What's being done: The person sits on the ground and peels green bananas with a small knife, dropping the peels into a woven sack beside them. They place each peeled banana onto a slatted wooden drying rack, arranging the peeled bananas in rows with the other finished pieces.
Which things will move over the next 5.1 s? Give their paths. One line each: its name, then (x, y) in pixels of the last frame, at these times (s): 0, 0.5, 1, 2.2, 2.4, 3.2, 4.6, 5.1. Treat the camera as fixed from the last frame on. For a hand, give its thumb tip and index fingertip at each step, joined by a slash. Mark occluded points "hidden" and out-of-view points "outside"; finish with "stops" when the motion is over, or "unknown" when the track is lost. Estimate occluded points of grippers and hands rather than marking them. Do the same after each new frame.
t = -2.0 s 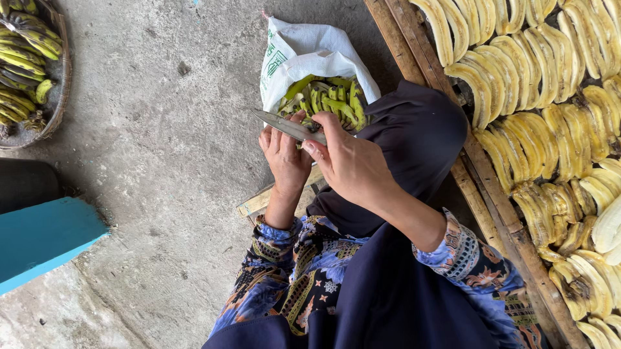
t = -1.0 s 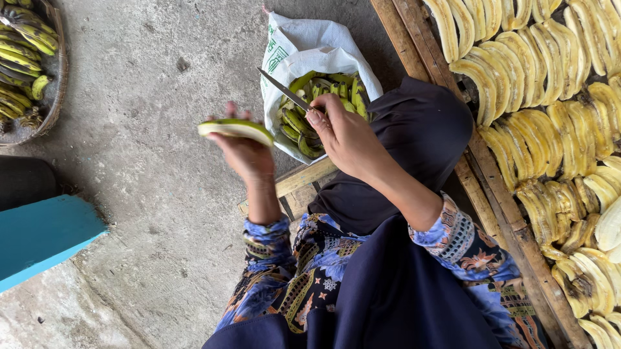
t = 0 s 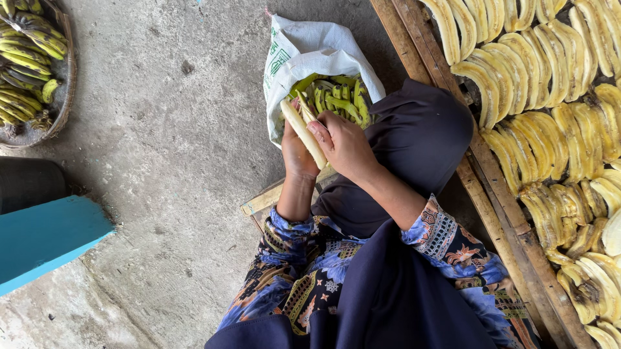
small knife: (310, 111) (327, 98) (324, 89) (314, 144) (313, 145) (338, 130) hidden hidden
single banana: (304, 134) (291, 137) (281, 133) (303, 104) (310, 111) (346, 154) hidden hidden
left hand: (283, 113)/(302, 100) (275, 119)/(289, 103) (269, 114)/(279, 102) (264, 81)/(278, 64) (274, 80)/(290, 65) (332, 101)/(348, 100) (310, 78)/(306, 75) (312, 115)/(307, 103)
right hand: (312, 125)/(319, 128) (324, 111)/(328, 117) (327, 107)/(333, 112) (332, 158)/(326, 127) (333, 160)/(331, 127) (360, 150)/(364, 119) unknown

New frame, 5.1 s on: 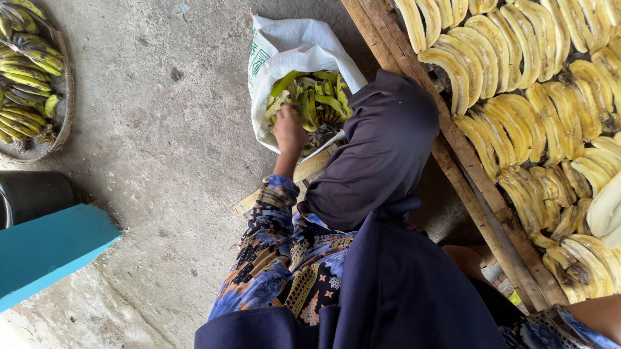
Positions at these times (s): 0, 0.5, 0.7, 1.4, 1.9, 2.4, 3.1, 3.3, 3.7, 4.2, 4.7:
small knife: hidden hidden (559, 140) (297, 138) (283, 109) (291, 96) (285, 101) (291, 94) (325, 89) (307, 102) (300, 103)
single banana: hidden (269, 118) (275, 120) (297, 136) (285, 137) (190, 148) (301, 138) (294, 141) (270, 122) (272, 114) (282, 124)
left hand: (301, 112)/(296, 101) (268, 102)/(260, 103) (255, 104)/(257, 100) (312, 135)/(301, 125) (292, 137)/(269, 134) (151, 155)/(153, 134) (279, 119)/(291, 123) (277, 117)/(288, 116) (247, 110)/(260, 109) (248, 110)/(243, 106) (252, 107)/(221, 93)
right hand: outside outside (549, 158)/(544, 126) (313, 156)/(319, 114) (303, 123)/(298, 126) (306, 110)/(301, 112) (297, 117)/(301, 111) (302, 116)/(310, 115) (316, 106)/(317, 109) (300, 115)/(311, 104) (291, 133)/(294, 117)

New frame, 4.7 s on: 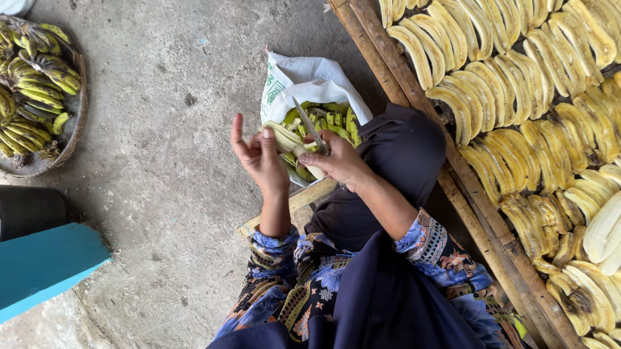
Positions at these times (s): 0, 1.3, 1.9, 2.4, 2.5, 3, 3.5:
small knife: (311, 129) (446, 145) (449, 207) (452, 216) (451, 214) (458, 202) (471, 202)
single banana: (294, 147) (359, 148) (468, 140) (476, 159) (475, 161) (476, 178) (474, 203)
left hand: (267, 131)/(239, 116) (345, 147)/(372, 127) (474, 116)/(470, 79) (468, 110)/(498, 101) (470, 111)/(497, 103) (473, 125)/(498, 122) (487, 151)/(510, 165)
right hand: (302, 156)/(304, 142) (483, 169)/(426, 134) (453, 228)/(457, 184) (455, 233)/(467, 193) (454, 233)/(468, 193) (464, 219)/(487, 191) (476, 216)/(501, 195)

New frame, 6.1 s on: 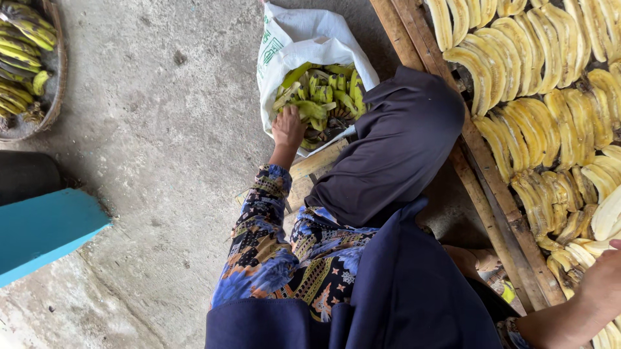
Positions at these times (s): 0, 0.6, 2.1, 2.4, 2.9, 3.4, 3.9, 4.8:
small knife: hidden hidden (612, 200) (525, 181) (338, 141) (319, 129) (300, 116) (317, 75)
single banana: hidden hidden (283, 99) (303, 101) (332, 132) (320, 122) (308, 118) (277, 114)
left hand: (309, 117)/(298, 100) (299, 121)/(319, 110) (297, 96)/(283, 90) (317, 105)/(303, 85) (346, 141)/(341, 114) (333, 132)/(327, 109) (320, 125)/(315, 108) (246, 104)/(254, 85)
right hand: (614, 257)/(609, 248) outside/(604, 251) (591, 218)/(599, 213) (491, 175)/(498, 139) (351, 159)/(356, 112) (331, 149)/(346, 112) (314, 134)/(329, 114) (324, 89)/(329, 76)

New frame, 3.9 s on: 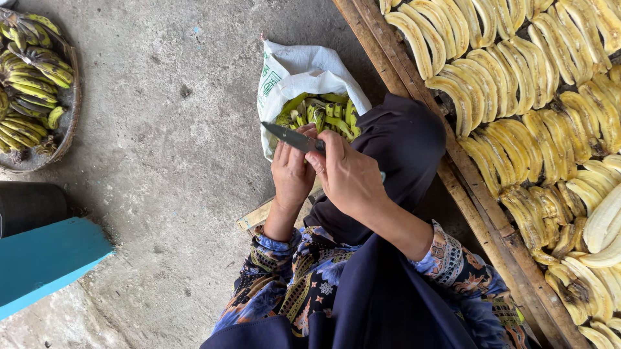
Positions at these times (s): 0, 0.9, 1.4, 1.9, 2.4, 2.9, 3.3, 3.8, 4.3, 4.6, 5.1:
small knife: (297, 140) (313, 102) (294, 132) (335, 108) (328, 110) (344, 99) (307, 128) (289, 138) (287, 138) (288, 137) (293, 132)
single banana: (305, 142) (276, 139) (297, 133) (301, 138) (294, 147) (277, 143) (277, 130) (268, 113) (279, 119) (287, 129) (297, 152)
left hand: (316, 148)/(311, 132) (247, 131)/(254, 113) (275, 127)/(291, 109) (278, 123)/(294, 106) (295, 140)/(296, 115) (262, 122)/(276, 110) (253, 114)/(255, 100) (238, 103)/(243, 89) (249, 102)/(258, 89) (258, 105)/(272, 95) (277, 118)/(290, 114)
right hand: (310, 156)/(324, 138) (319, 115)/(324, 103) (307, 146)/(316, 135) (324, 122)/(318, 127) (319, 127)/(312, 135) (333, 112)/(327, 119) (311, 131)/(310, 115) (303, 148)/(291, 126) (302, 150)/(297, 125) (301, 150)/(297, 126) (309, 148)/(302, 122)

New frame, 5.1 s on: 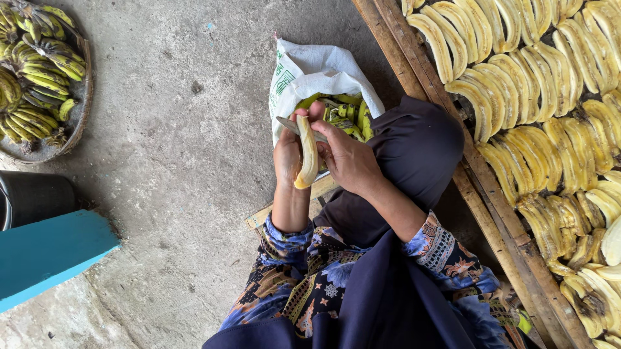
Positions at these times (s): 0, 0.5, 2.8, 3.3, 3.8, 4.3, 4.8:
small knife: (307, 132) (307, 114) hidden hidden hidden hidden hidden
left hand: (290, 117)/(303, 114) (293, 123)/(314, 108) (343, 145)/(341, 114) (310, 107)/(308, 98) (345, 132)/(347, 125) (361, 155)/(358, 133) (345, 156)/(335, 131)
right hand: (321, 149)/(316, 123) (325, 141)/(311, 111) unknown

